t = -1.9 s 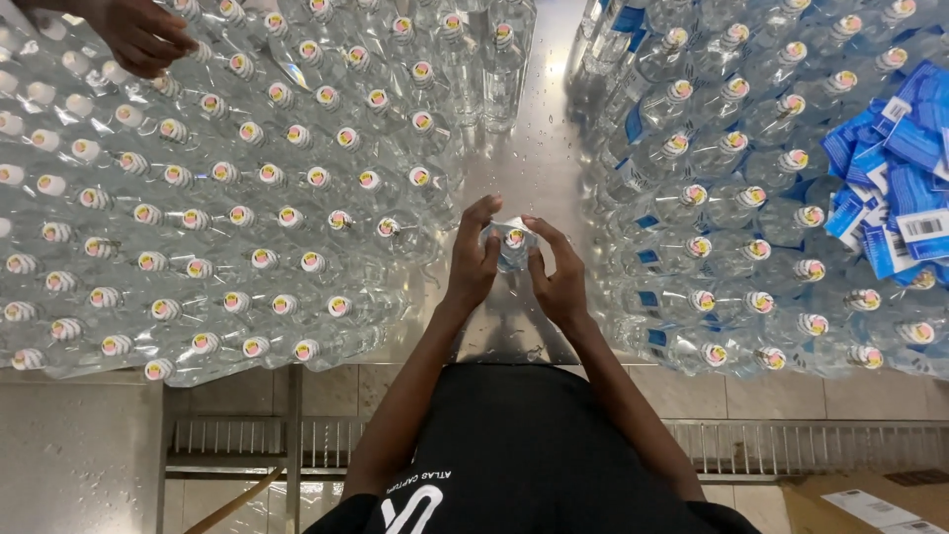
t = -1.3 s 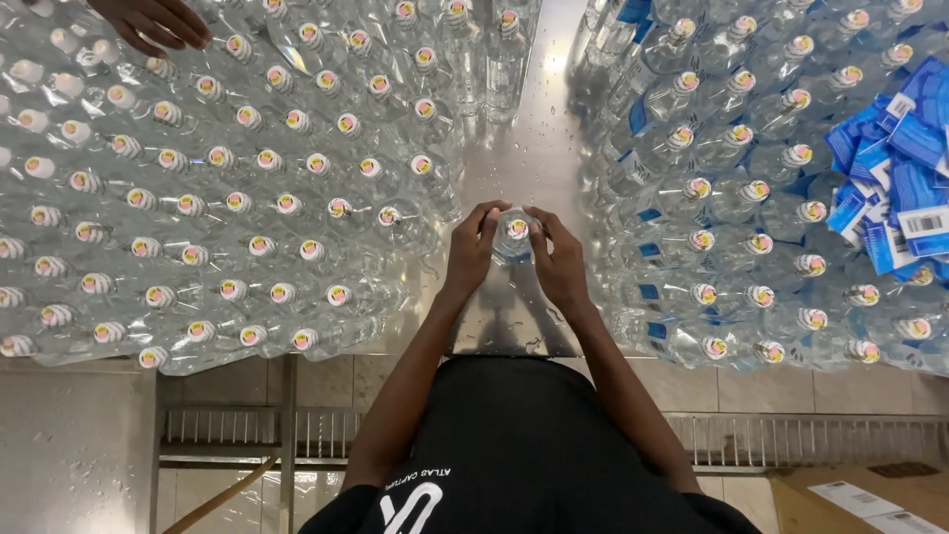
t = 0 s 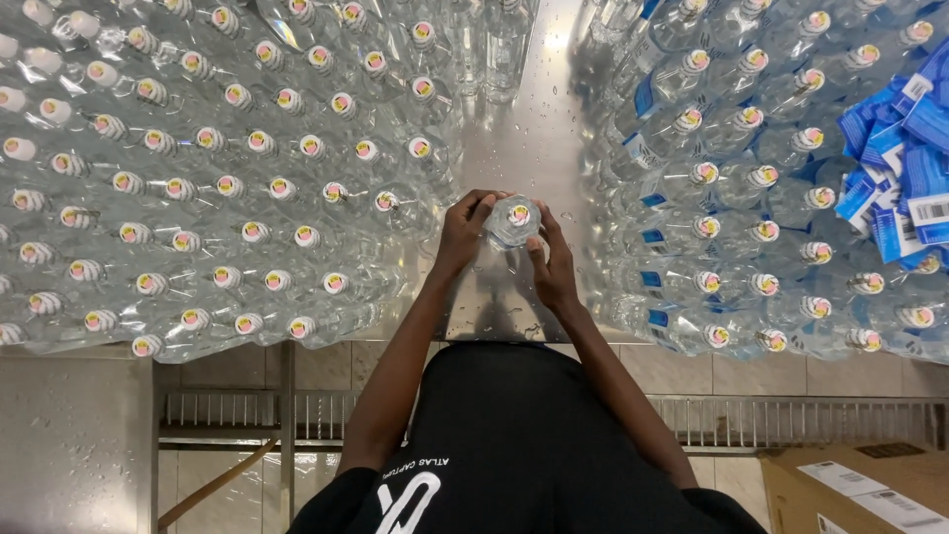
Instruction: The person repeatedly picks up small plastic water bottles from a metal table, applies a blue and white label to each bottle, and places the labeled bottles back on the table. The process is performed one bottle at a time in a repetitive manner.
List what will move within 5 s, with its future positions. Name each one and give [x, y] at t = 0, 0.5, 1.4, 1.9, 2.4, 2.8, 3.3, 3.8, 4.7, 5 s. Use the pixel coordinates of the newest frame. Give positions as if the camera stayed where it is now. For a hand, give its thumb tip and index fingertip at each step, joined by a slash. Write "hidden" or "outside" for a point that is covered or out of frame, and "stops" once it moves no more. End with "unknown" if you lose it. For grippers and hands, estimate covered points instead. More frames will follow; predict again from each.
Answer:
clear plastic water bottle: [515, 221] [516, 222] [531, 209] outside outside stops
clear plastic water bottle: [504, 50] [504, 50] [504, 50] [504, 50] [504, 50] [504, 50] [526, 90] [536, 216] [545, 228] [534, 222]
blue and white label sleeve: hidden hidden [525, 227] outside outside stops
blue and white label sleeve: hidden hidden hidden hidden hidden hidden hidden outside [554, 234] [539, 263]
left hand: [496, 195]/[509, 193] [495, 199]/[499, 194] [493, 181]/[497, 175] [467, 292]/[461, 273] [476, 285]/[481, 278] [526, 34]/outside [546, 76]/[528, 58] [555, 221]/[556, 191] [536, 198]/[549, 233] [541, 217]/[537, 265]
right hand: [528, 238]/[540, 204] [507, 253]/[542, 207] [502, 230]/[549, 205] [551, 8]/outside [555, 23]/[577, 16] [846, 254]/[857, 247] outside outside [574, 217]/[581, 228] [540, 218]/[558, 241]

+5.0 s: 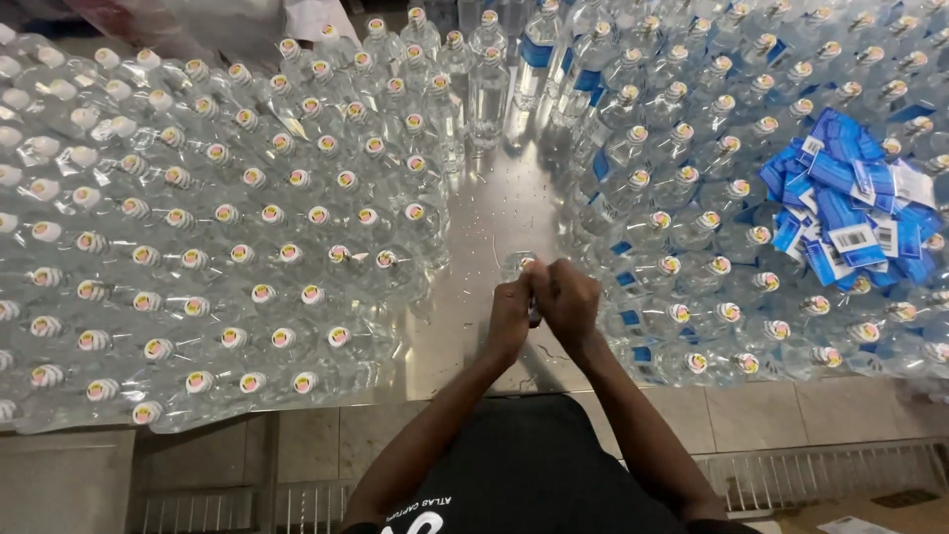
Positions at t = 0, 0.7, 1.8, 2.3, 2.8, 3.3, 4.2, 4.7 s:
blue and white label sleeve: [532, 307] [510, 306] [541, 297] [534, 302] [530, 271] [519, 260] [525, 284] [524, 285]
left hand: [530, 266]/[531, 309] [511, 266]/[505, 307] [514, 299]/[515, 286] [507, 284]/[511, 274] [497, 257]/[510, 240] [521, 264]/[522, 252] [503, 261]/[514, 243] [499, 261]/[514, 245]
right hand: [529, 268]/[547, 288] [506, 322]/[522, 311] [542, 294]/[545, 298] [535, 326]/[540, 319] [540, 305]/[537, 301] [518, 308]/[515, 289] [546, 267]/[539, 252] [548, 272]/[539, 253]

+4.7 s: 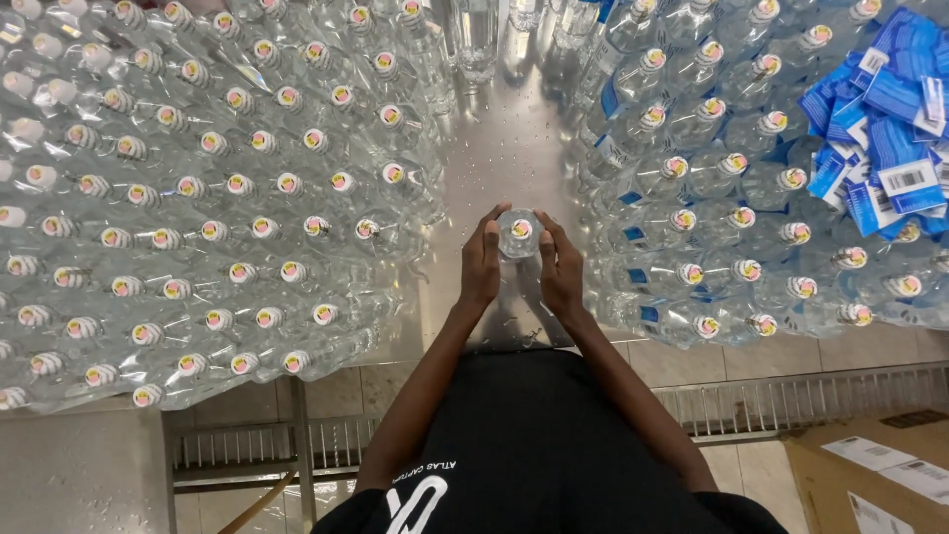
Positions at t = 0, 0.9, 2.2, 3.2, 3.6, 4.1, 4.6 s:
clear plastic water bottle: [519, 236] [517, 236] [522, 201] outside stops
blue and white label sleeve: [517, 251] [514, 252] [506, 208] outside stops
blue and white label sleeve: hidden hidden hidden hidden hidden [935, 127] [791, 161]
left hand: [491, 223]/[507, 203] [483, 226]/[502, 209] [492, 222]/[480, 209] [482, 280]/[480, 267] [534, 273]/[532, 256] [541, 280]/[543, 267] [589, 245]/[592, 228]
right hand: [546, 233]/[537, 210] [548, 233]/[539, 209] [498, 228]/[536, 202] [525, 157]/[539, 119] outside [913, 123]/[933, 108] [819, 179]/[861, 157]

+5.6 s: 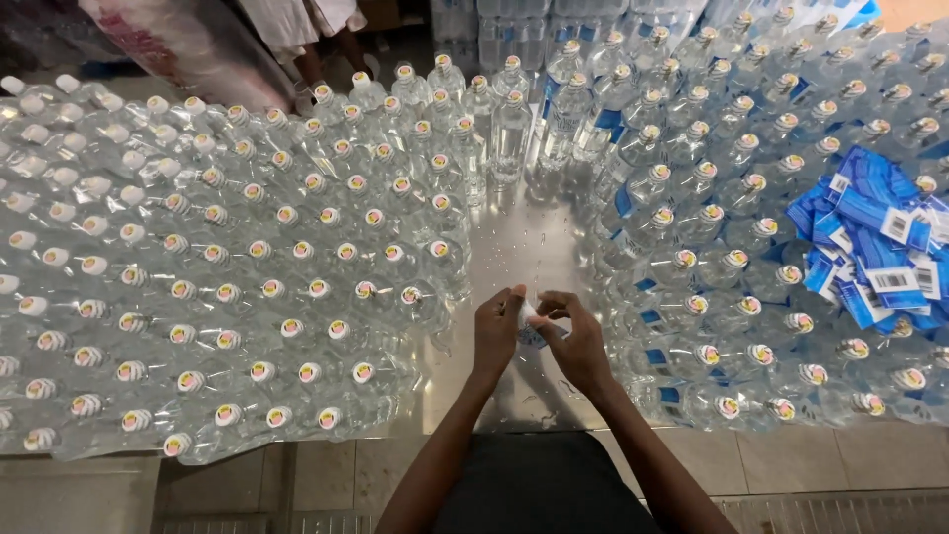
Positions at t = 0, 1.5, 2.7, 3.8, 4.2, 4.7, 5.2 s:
clear plastic water bottle: [510, 133] [510, 133] [518, 165] [542, 314] stops
blue and white label sleeve: [529, 322] [500, 340] [464, 365] [528, 325] [541, 317] [535, 316] [537, 323]
left hand: [521, 284]/[517, 322] [499, 346]/[512, 335] [426, 345]/[450, 339] [524, 299]/[530, 293] [514, 282]/[520, 279] [515, 299]/[525, 283] [520, 307]/[525, 281]
right hand: [529, 314]/[541, 297] [503, 337]/[510, 326] [493, 183]/[546, 153] [565, 305]/[557, 292] [563, 305]/[569, 293] [559, 301]/[559, 295] [560, 313]/[557, 294]

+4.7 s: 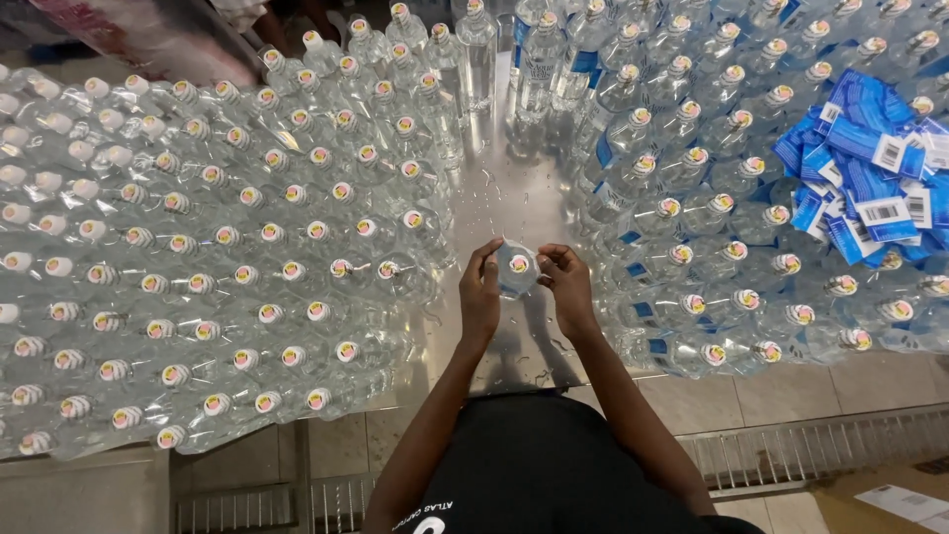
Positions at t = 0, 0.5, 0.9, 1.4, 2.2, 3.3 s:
clear plastic water bottle: [517, 271] [518, 270] [518, 270] [519, 272] [518, 277] [572, 93]
blue and white label sleeve: [516, 274] [518, 282] [514, 291] [515, 293] hidden [570, 98]
left hand: [492, 259]/[501, 242] [497, 267]/[501, 240] [487, 270]/[501, 247] [484, 286]/[481, 268] [517, 304]/[512, 305] [522, 387]/[528, 394]
right hand: [538, 257]/[539, 251] [540, 270]/[535, 250] [545, 271]/[537, 250] [538, 286]/[546, 255] [509, 307]/[531, 262] [559, 400]/[559, 388]

